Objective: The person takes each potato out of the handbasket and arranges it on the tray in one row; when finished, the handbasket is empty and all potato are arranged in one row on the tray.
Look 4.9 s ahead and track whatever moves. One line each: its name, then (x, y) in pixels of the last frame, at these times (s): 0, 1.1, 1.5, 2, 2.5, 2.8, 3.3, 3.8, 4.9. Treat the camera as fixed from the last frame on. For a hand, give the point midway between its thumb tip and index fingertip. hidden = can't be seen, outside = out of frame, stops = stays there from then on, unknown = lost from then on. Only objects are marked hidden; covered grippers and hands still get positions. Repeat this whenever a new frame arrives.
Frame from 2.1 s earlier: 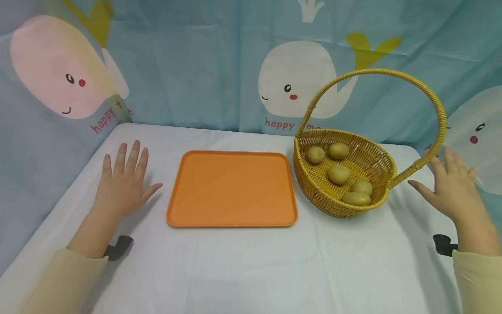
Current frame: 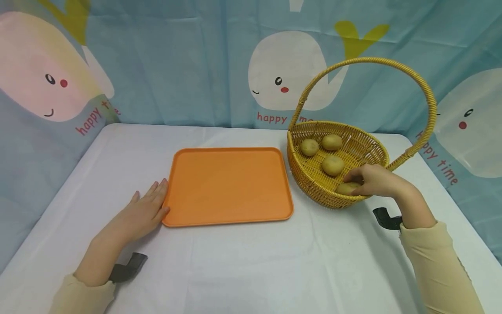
oblong yellow potato: (349, 188) (340, 184) (336, 182) (312, 166) (266, 160) (244, 159) (208, 158) (196, 163) (184, 171)
right hand: (344, 189) (338, 184) (337, 181) (312, 163) (264, 156) (241, 154) (205, 154) (191, 158) (178, 169)

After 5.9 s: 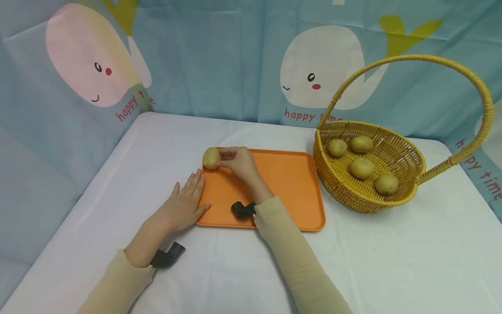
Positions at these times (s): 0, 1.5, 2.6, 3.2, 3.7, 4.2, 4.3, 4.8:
round yellow potato: (386, 184) (386, 184) (387, 183) (368, 191) (365, 191) (359, 182) (358, 180) (352, 164)
right hand: (211, 158) (345, 161) (376, 175) (361, 190) (359, 192) (353, 181) (352, 178) (348, 162)

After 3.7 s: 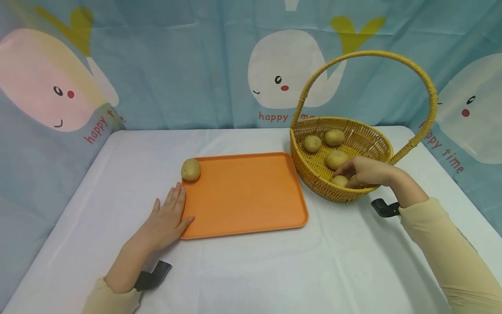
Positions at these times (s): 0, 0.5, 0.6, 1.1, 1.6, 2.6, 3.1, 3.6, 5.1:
round yellow potato: (340, 182) (334, 175) (332, 173) (325, 159) (296, 154) (215, 165) (206, 168) stops
right hand: (336, 184) (329, 175) (327, 172) (321, 157) (292, 151) (210, 163) (202, 163) (205, 162) (218, 146)

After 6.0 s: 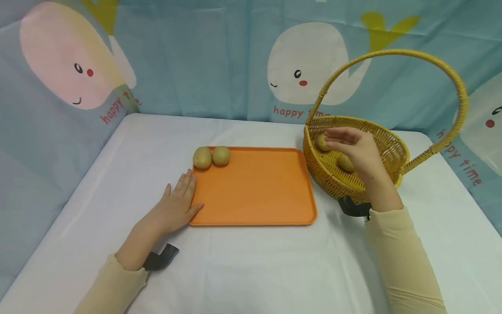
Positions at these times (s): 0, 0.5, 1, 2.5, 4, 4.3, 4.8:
yellow potato: (347, 162) (347, 162) (347, 162) (343, 166) (272, 158) (257, 156) (245, 155)
right hand: (322, 137) (351, 145) (355, 148) (339, 165) (268, 159) (251, 156) (238, 154)

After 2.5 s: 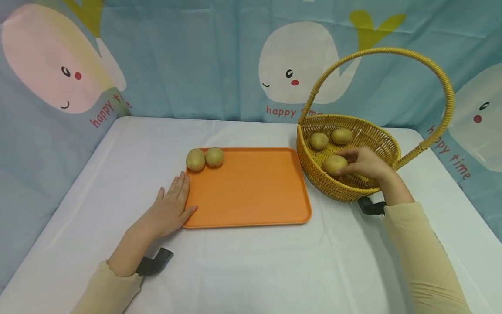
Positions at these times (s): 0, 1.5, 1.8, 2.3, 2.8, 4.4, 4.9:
yellow potato: (336, 165) (264, 159) (249, 157) (238, 156) stops
right hand: (332, 164) (260, 159) (244, 157) (231, 155) (229, 155) (269, 126) (313, 111)

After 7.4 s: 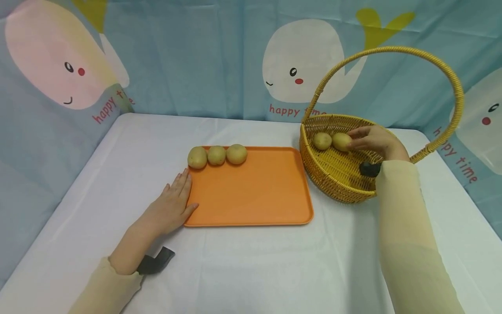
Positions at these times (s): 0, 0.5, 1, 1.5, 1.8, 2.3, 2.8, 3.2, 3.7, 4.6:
yellow potato: (342, 141) (342, 143) (342, 143) (341, 137) (342, 129) (328, 124) (299, 125) (268, 136) (260, 154) (262, 153)
right hand: (343, 139) (340, 141) (339, 142) (341, 135) (342, 128) (327, 123) (298, 125) (264, 136) (254, 154) (259, 148)

